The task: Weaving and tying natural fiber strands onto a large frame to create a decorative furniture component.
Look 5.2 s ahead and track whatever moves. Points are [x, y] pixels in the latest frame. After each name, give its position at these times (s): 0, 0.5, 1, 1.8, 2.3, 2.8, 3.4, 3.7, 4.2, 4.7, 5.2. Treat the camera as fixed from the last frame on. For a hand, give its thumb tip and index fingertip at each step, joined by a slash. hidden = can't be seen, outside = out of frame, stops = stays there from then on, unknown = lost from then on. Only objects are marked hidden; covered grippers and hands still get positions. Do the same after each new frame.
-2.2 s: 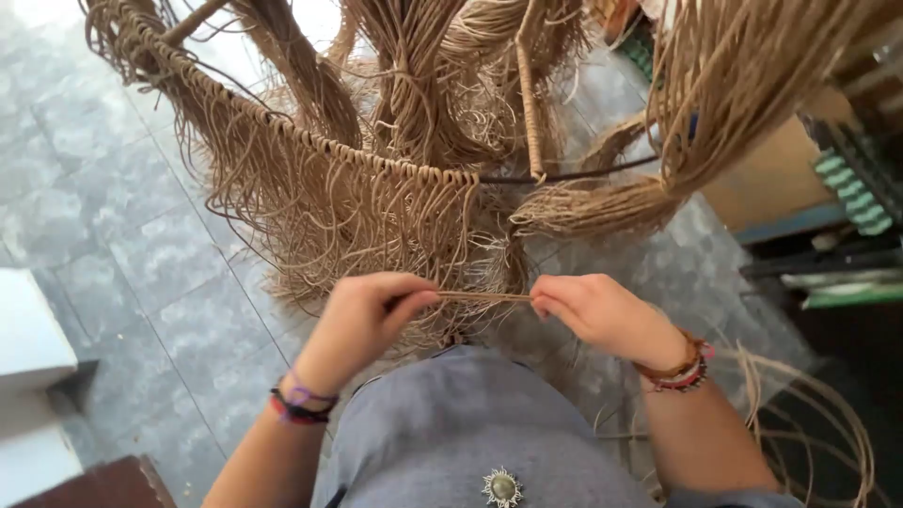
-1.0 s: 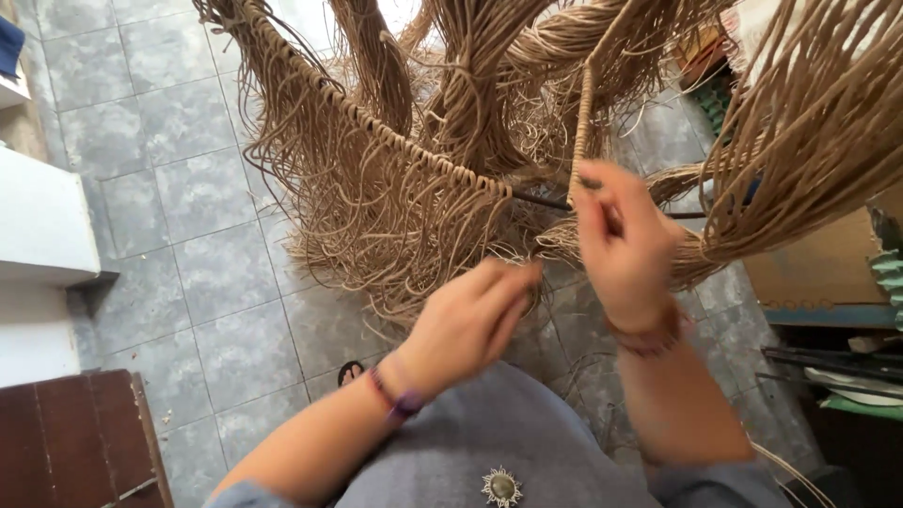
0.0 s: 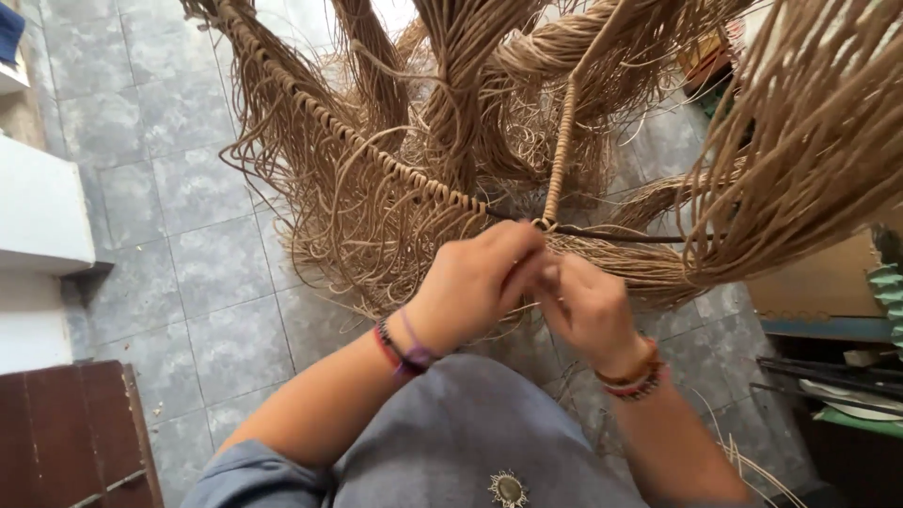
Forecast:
tan fiber strand: [545, 254] [543, 232] [507, 243] [498, 242] [483, 240] [479, 235] [482, 244] [479, 239] [494, 239] stops
left hand: [546, 259]/[543, 252] [531, 219]/[524, 185] [476, 264]/[465, 266] [459, 236]/[451, 217] [367, 221]/[359, 200] [377, 220]/[377, 203] [447, 265]/[458, 256] [431, 242]/[420, 247] [489, 259]/[477, 247] [492, 264]/[492, 219] [490, 298]/[489, 236]
right hand: [531, 287]/[541, 276] [550, 253]/[548, 236] [534, 256]/[525, 269] [517, 264]/[493, 268] [517, 266]/[496, 271] [525, 258]/[498, 265] [509, 263]/[485, 265] [506, 269]/[483, 268] [521, 272]/[500, 261] [511, 282]/[496, 260] [505, 273]/[481, 254]

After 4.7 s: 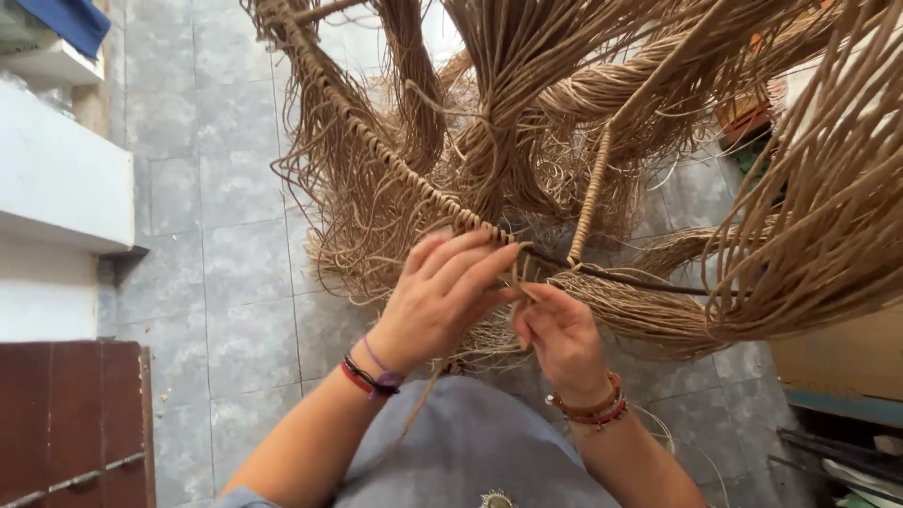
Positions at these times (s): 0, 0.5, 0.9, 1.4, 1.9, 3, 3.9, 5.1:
tan fiber strand: [516, 275] [516, 269] [513, 256] [522, 263] [527, 268] [490, 287] hidden hidden
left hand: [515, 291]/[522, 247] [509, 325]/[516, 263] [454, 205]/[477, 261] [435, 124]/[458, 193] [431, 111]/[456, 172] [488, 344]/[487, 342] [451, 474]/[466, 487] outside
right hand: [531, 311]/[518, 287] [526, 302]/[505, 280] [532, 290]/[532, 285] [541, 301]/[521, 292] [544, 315]/[524, 309] [523, 243]/[549, 261] outside/[480, 492] outside

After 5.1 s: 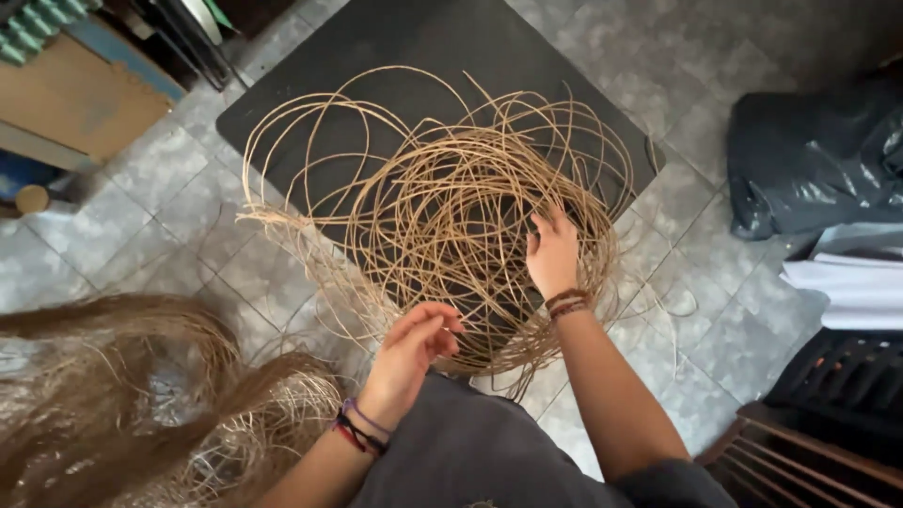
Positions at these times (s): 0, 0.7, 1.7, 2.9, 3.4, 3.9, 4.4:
tan fiber strand: hidden [509, 297] [508, 316] [476, 289] [478, 266] [476, 244] hidden
loose coiled pile of fiber strands: [473, 233] [473, 233] [473, 233] [473, 233] [473, 233] [473, 233] [475, 205]
left hand: [439, 317]/[456, 313] [439, 231]/[451, 258] [520, 330]/[512, 336] [466, 310]/[464, 307] [488, 273]/[475, 263] [461, 267]/[453, 264] [499, 298]/[495, 276]
right hand: [532, 228]/[536, 212] [543, 306]/[542, 299] [506, 315]/[501, 306] [486, 266]/[495, 275] [480, 260]/[482, 267] [500, 236]/[506, 236] [512, 295]/[497, 256]

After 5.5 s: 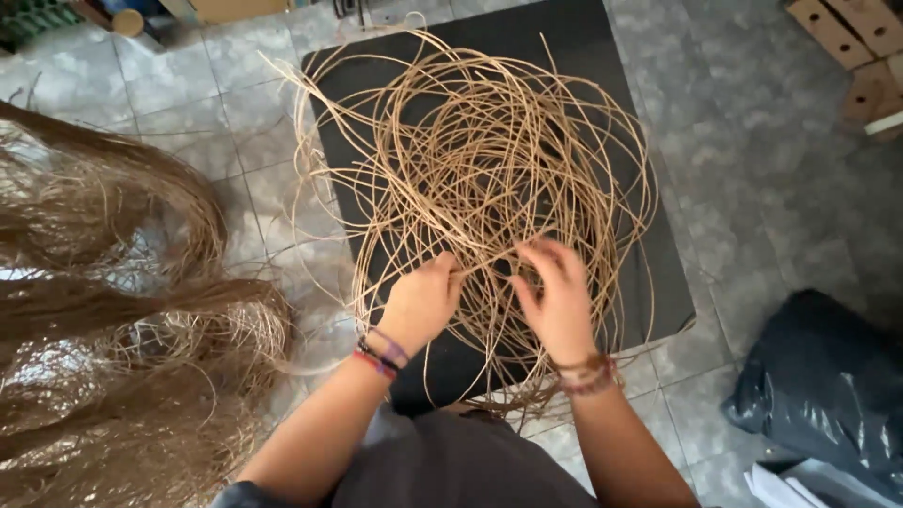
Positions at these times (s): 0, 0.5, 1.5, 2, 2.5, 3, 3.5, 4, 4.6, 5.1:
tan fiber strand: [487, 262] [471, 324] [466, 302] [457, 330] [450, 337] [435, 365] [426, 349] [443, 446] [408, 363] [345, 392]
left hand: [467, 279]/[457, 281] [464, 334]/[454, 340] [472, 312]/[468, 327] [438, 356]/[436, 359] [395, 390]/[401, 392] [395, 380]/[391, 377] [415, 365]/[405, 365] [350, 345]/[367, 344] [357, 359]/[386, 334] [324, 394]/[351, 362]
right hand: [508, 273]/[516, 241] [502, 256]/[485, 272] [491, 243]/[475, 252] [496, 244]/[485, 250] [523, 232]/[514, 236] [524, 233]/[517, 236] [476, 278]/[464, 289] [447, 301]/[437, 318] [437, 332]/[426, 357] [378, 384]/[373, 406]

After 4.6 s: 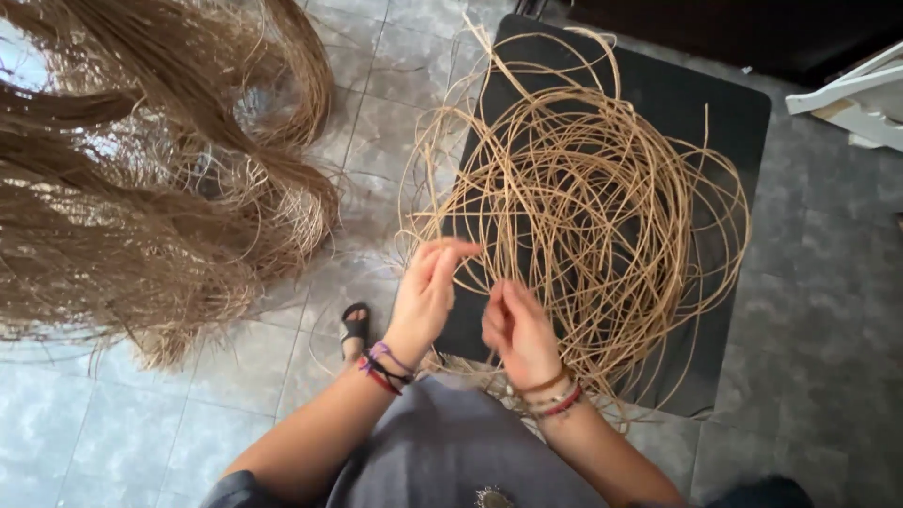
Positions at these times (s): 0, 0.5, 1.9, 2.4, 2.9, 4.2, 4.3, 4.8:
tan fiber strand: [480, 286] [432, 270] [65, 338] outside outside outside outside outside
left hand: [452, 252]/[481, 250] [430, 253]/[459, 245] [67, 349]/[22, 281] outside outside outside outside outside
right hand: [510, 280]/[492, 294] [452, 285]/[436, 301] [68, 330]/[88, 332] outside/[18, 335] outside/[3, 275] outside outside outside

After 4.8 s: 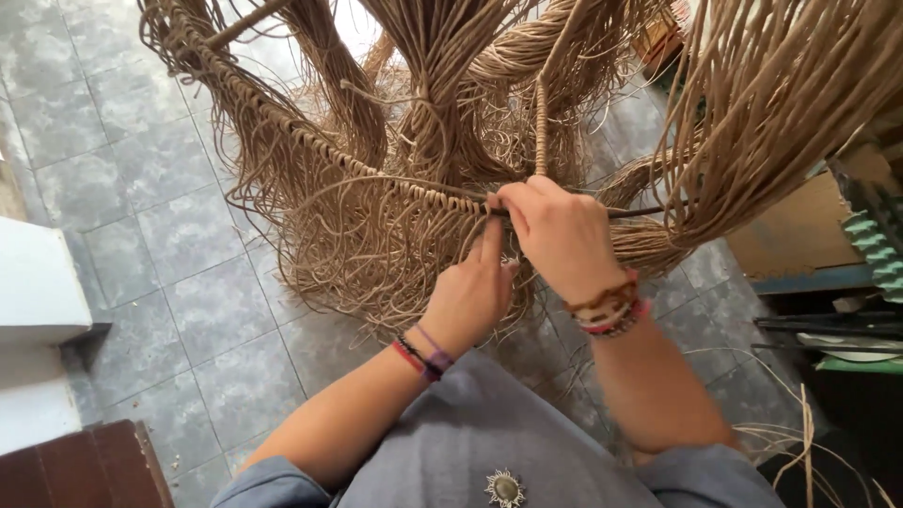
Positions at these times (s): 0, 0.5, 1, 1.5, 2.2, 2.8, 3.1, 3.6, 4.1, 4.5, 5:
tan fiber strand: [487, 202] [526, 252] [554, 223] [532, 239] [526, 229] [511, 230] [507, 235] [505, 237] [501, 242] [491, 240] [464, 257]
left hand: [511, 266]/[498, 210] [529, 329]/[518, 333] [548, 209]/[527, 205] [477, 275]/[476, 271] [321, 240]/[321, 219] [461, 245]/[483, 208] [338, 283]/[316, 242] [463, 211]/[504, 242] [418, 150]/[434, 202] [388, 139]/[410, 191] [450, 282]/[466, 323]
right hand: [506, 199]/[503, 196] [531, 284]/[512, 268] [553, 256]/[562, 234] [540, 257]/[525, 279] [533, 263]/[521, 276] [507, 268]/[499, 275] [505, 271]/[496, 275] [523, 246]/[514, 239] [518, 260]/[495, 257] [510, 263]/[488, 263] [484, 284]/[469, 278]

